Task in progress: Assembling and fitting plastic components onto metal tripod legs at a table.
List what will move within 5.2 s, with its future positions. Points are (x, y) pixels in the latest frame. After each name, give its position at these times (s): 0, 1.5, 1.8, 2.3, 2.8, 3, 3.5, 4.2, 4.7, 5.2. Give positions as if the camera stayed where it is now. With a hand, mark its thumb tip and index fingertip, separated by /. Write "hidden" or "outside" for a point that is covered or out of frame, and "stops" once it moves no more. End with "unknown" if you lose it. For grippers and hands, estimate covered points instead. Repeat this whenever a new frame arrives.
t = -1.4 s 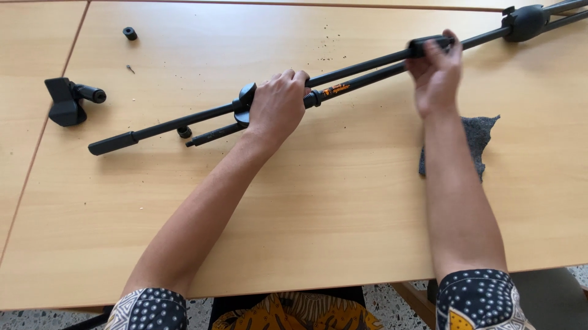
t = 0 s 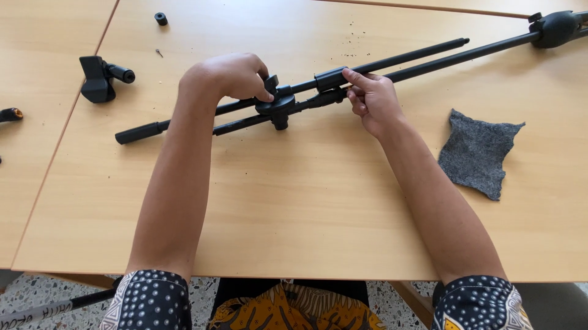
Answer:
black plastic cylindrical sleeve: (333, 79) (502, 54) (382, 85) (372, 86) (385, 72) (357, 77) (343, 83) (340, 84) (339, 85) (335, 78)
black tripod stand pole with clamp and orange logo: (367, 85) (360, 85) (359, 85) (358, 89) stops
black spring-clamp microphone clip: (101, 78) (101, 78) (101, 78) (101, 78) (101, 78) (101, 78) (101, 78) (132, 72) (181, 65) (181, 75)
left hand: (267, 97)/(261, 91) (262, 91)/(255, 91) (272, 89)/(262, 91) (281, 89)/(268, 92) (203, 93)/(205, 94) (207, 99)/(210, 101) (203, 103)/(207, 105) (116, 81)/(122, 66) (164, 72)/(166, 61) (169, 79)/(164, 71)
right hand: (344, 70)/(348, 79) (516, 35)/(504, 38) (363, 103)/(366, 79) (356, 97)/(361, 87) (374, 79)/(377, 56) (341, 83)/(358, 56) (331, 87)/(336, 69) (331, 89)/(333, 72) (334, 93)/(332, 73) (334, 88)/(341, 66)

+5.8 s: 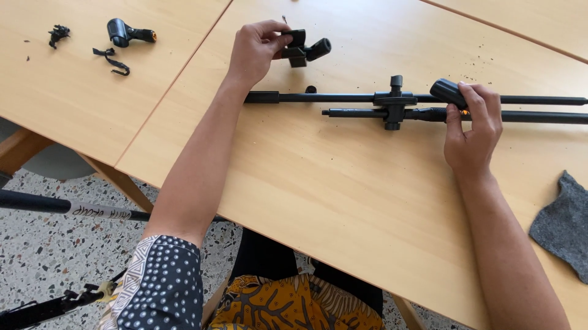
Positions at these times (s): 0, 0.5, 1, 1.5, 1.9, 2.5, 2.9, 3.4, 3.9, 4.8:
black plastic cylindrical sleeve: (449, 93) (449, 95) (448, 96) (446, 98) (445, 99) (446, 97) (447, 98) (445, 97) (435, 119) (420, 143)
black spring-clamp microphone clip: (301, 49) (298, 46) (286, 41) (282, 38) (268, 44) (274, 53) stops
black microphone holder with orange insert: (128, 33) (128, 33) (128, 33) (128, 33) (128, 33) (121, 31) (217, 38) (216, 21) (234, 15) (370, 78)
left hand: (292, 39)/(294, 33) (278, 41)/(289, 33) (254, 45)/(268, 30) (269, 34)/(268, 29) (261, 35)/(263, 28) (170, 32)/(152, 15) (216, 43)/(222, 39) (213, 22)/(226, 25) (224, 5)/(222, 6) (347, 88)/(348, 70)
right hand: (455, 103)/(460, 84) (453, 105)/(457, 86) (452, 105)/(455, 88) (451, 107)/(454, 89) (450, 107)/(454, 91) (451, 106)/(454, 90) (450, 107)/(454, 90) (448, 106)/(453, 90) (440, 122)/(441, 107) (411, 120)/(421, 97)

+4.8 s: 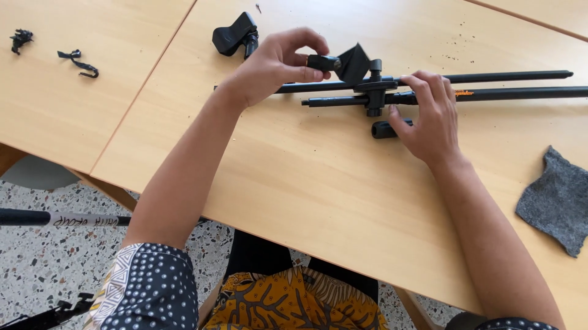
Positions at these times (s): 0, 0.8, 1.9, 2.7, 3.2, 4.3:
black microphone holder with orange insert: (342, 64) (254, 20) (256, 23) (278, 27) (307, 46) (250, 25)
left hand: (323, 76)/(323, 57) outside (262, 11)/outside (281, 29)/(269, 11) (308, 49)/(294, 33) (244, 4)/(240, 1)
right hand: (393, 105)/(401, 81) (397, 107)/(400, 91) (404, 105)/(404, 88) (475, 74)/(483, 67) (441, 78)/(441, 68) (386, 101)/(394, 78)

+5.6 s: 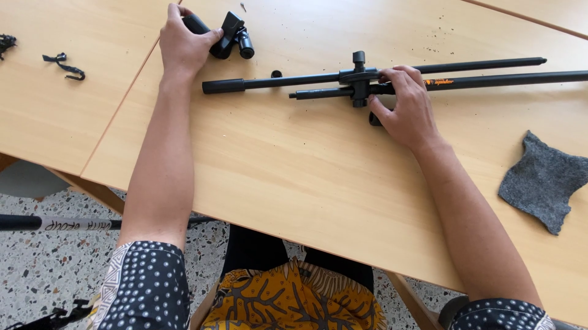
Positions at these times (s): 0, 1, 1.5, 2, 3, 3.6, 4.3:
black boom rod with end grip: (374, 74) (374, 74) (371, 73) (371, 76) (368, 75) (366, 77) (343, 74)
black microphone holder with orange insert: (196, 24) (296, 62) hidden hidden (263, 53) stops
left hand: (222, 30)/(191, 17) (310, 61)/(292, 51) (320, 81)/(316, 78) (319, 81)/(312, 80) (318, 80)/(312, 81) (318, 82)/(308, 81) (302, 80)/(292, 76)
right hand: (373, 97)/(380, 74) (362, 75)/(378, 70) (346, 56)/(367, 72) (343, 59)/(370, 69) (353, 51)/(352, 67) (369, 53)/(356, 56) (338, 48)/(342, 56)

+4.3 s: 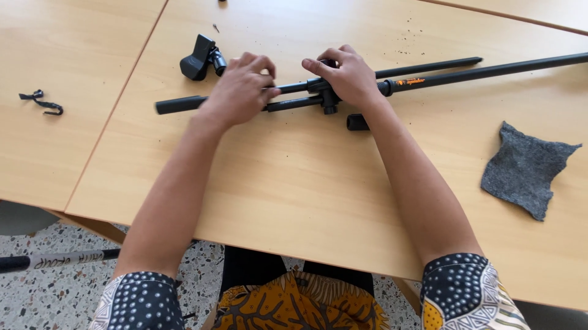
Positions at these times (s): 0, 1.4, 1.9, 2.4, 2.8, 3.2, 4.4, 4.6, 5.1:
black boom rod with end grip: (320, 83) hidden hidden hidden (499, 40) (519, 63) (472, 66) (447, 72) (365, 89)
right hand: (310, 60)/(316, 67) (325, 56)/(323, 67) (354, 13)/(346, 7) unknown

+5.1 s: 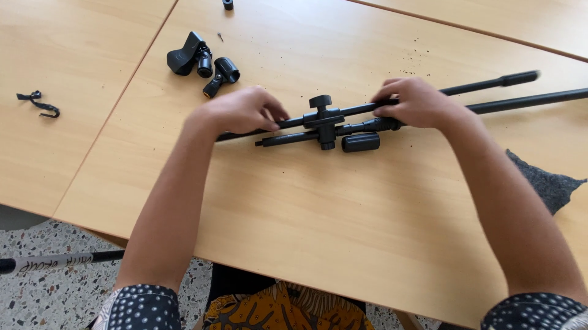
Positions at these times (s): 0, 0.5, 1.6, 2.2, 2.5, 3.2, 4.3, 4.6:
black boom rod with end grip: (367, 108) (302, 112) (288, 103) (309, 100) (290, 105) (308, 100) (299, 98) (300, 100)
black tripod stand pole with clamp and orange logo: (418, 117) (418, 117) (418, 117) (419, 111) stops
left hand: (276, 131)/(286, 117) (210, 128)/(223, 113) (298, 120)/(287, 115) (304, 122)/(291, 119) (305, 118)/(297, 117) (324, 125)/(317, 92) (322, 95)/(316, 95) (321, 100)/(319, 95)
right hand: (376, 112)/(373, 103) (321, 119)/(321, 109) (343, 102)/(345, 98) (356, 105)/(355, 99) (343, 104)/(341, 96) (336, 125)/(354, 132) (332, 118)/(337, 131) (330, 122)/(342, 134)

